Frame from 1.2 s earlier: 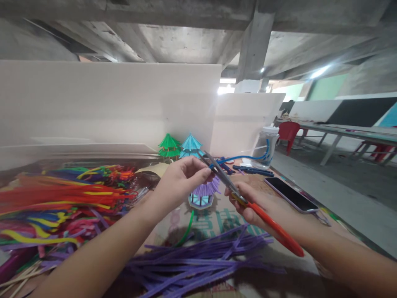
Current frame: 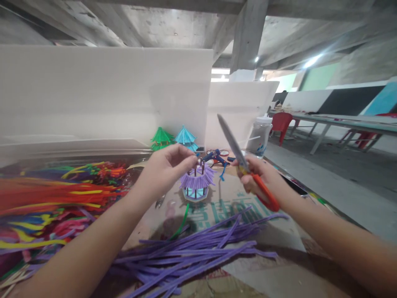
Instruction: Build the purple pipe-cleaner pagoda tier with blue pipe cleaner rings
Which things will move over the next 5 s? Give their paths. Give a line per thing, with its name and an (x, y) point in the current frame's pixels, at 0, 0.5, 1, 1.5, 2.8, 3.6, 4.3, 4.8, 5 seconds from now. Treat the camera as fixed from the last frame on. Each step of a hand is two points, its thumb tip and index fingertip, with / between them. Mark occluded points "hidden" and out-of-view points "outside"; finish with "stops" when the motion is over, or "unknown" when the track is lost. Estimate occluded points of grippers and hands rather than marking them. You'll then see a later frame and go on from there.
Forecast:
red and yellow handled scissors: (246, 170) (240, 186) (234, 188) stops
short blue pipe cleaner piece: (196, 155) (175, 147) hidden hidden hidden hidden hidden hidden hidden
left hand: (199, 158)/(194, 162) (175, 149)/(178, 148) (186, 163)/(184, 163) (187, 171)/(185, 166) (191, 174)/(188, 177) stops
right hand: (234, 175)/(232, 167) (241, 195)/(237, 188) (225, 163)/(223, 154) (215, 163)/(216, 159) (219, 168)/(216, 165) (217, 168)/(213, 161) stops

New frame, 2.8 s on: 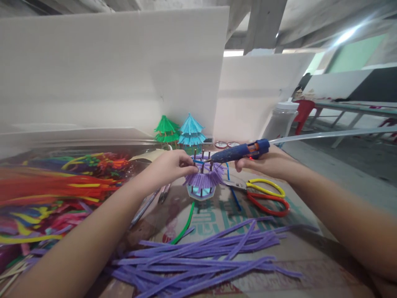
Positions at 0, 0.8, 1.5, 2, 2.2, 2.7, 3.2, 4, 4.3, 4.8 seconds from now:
blue hot glue gun: hidden hidden (241, 153) (242, 152) (242, 152) (241, 152) (241, 152) (244, 149) (241, 138) (222, 148)
left hand: (198, 170)/(195, 173) (198, 169)/(194, 172) (198, 169)/(194, 172) (198, 169)/(194, 173) (197, 169)/(194, 172) (196, 169)/(194, 173) (198, 169)/(194, 173) (197, 170)/(193, 173) (188, 161)/(184, 168) (182, 147)/(182, 142)
right hand: (232, 165)/(228, 160) (230, 165)/(224, 156) (228, 165)/(224, 156) (228, 164)/(222, 155) (228, 164)/(222, 155) (229, 166)/(220, 154) (229, 165)/(221, 154) (234, 158)/(232, 160) (234, 143)/(233, 149) (220, 153)/(220, 149)

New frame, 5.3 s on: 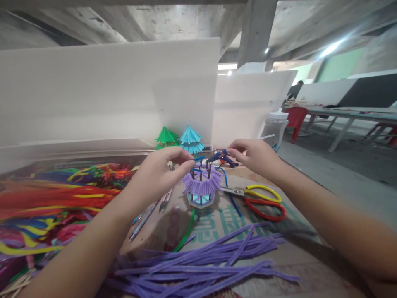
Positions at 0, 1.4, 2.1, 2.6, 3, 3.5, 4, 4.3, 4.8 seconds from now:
short blue pipe cleaner piece: (197, 160) (197, 169) (196, 170) (196, 170) (196, 170) (196, 170) (201, 170) stops
left hand: (193, 163)/(192, 166) (202, 179)/(200, 170) stops
right hand: (228, 152)/(230, 156) (206, 166)/(204, 169) (205, 166)/(203, 170) (206, 167)/(203, 170) (206, 167)/(203, 171) (205, 168)/(202, 170) (214, 165)/(209, 164) (211, 166)/(208, 168) (215, 163)/(208, 167)

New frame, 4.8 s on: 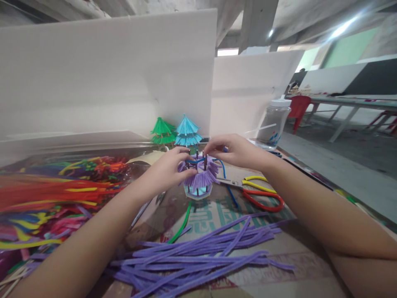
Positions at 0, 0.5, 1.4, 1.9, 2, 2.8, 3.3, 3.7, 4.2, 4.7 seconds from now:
blue hot glue gun: hidden (221, 148) (221, 148) (221, 148) (221, 148) (221, 148) (221, 148) (222, 139) (249, 106) (243, 111)
purple pipe-cleaner pagoda: (198, 178) (198, 178) (198, 178) (199, 178) (199, 178) (202, 177) (199, 170) (199, 171) (198, 173) (195, 168)
left hand: (198, 171)/(194, 164) (199, 171)/(194, 164) (199, 171)/(195, 165) (199, 170)/(195, 165) (199, 170)/(195, 165) (203, 172)/(190, 139) (196, 173)/(191, 139) (193, 174)/(189, 142) (188, 175)/(186, 148) (173, 148)/(173, 133)
right hand: (211, 154)/(204, 157) (211, 157)/(205, 161) (203, 158)/(201, 161) (202, 159)/(201, 161) (202, 159)/(200, 161) (230, 157)/(236, 158) (226, 155)/(227, 146) (225, 150)/(223, 148) (234, 130)/(232, 130) unknown

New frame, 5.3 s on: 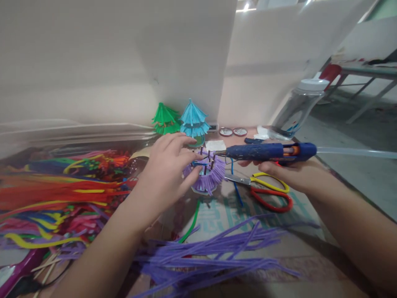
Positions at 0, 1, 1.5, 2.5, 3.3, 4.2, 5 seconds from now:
blue hot glue gun: (272, 152) (251, 159) (249, 158) (256, 137) (229, 139) stops
right hand: (253, 163)/(247, 160) (239, 170)/(233, 162) (236, 170)/(232, 163) (246, 145)/(241, 154) (236, 146)/(239, 144) (205, 171)/(198, 169) (203, 171)/(199, 171)

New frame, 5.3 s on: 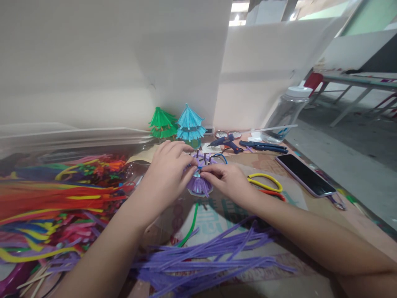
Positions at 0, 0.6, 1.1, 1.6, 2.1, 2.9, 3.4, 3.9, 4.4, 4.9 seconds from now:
left hand: (195, 166)/(196, 166) (195, 166)/(197, 166) (182, 158)/(190, 155) unknown
right hand: (201, 174)/(197, 174) (201, 174)/(197, 174) (219, 163)/(220, 172) (223, 173)/(223, 168) (221, 175)/(219, 167) (219, 169)/(203, 167) (218, 170)/(201, 168) (216, 170)/(201, 169) (218, 169)/(202, 168) (232, 163)/(214, 161)

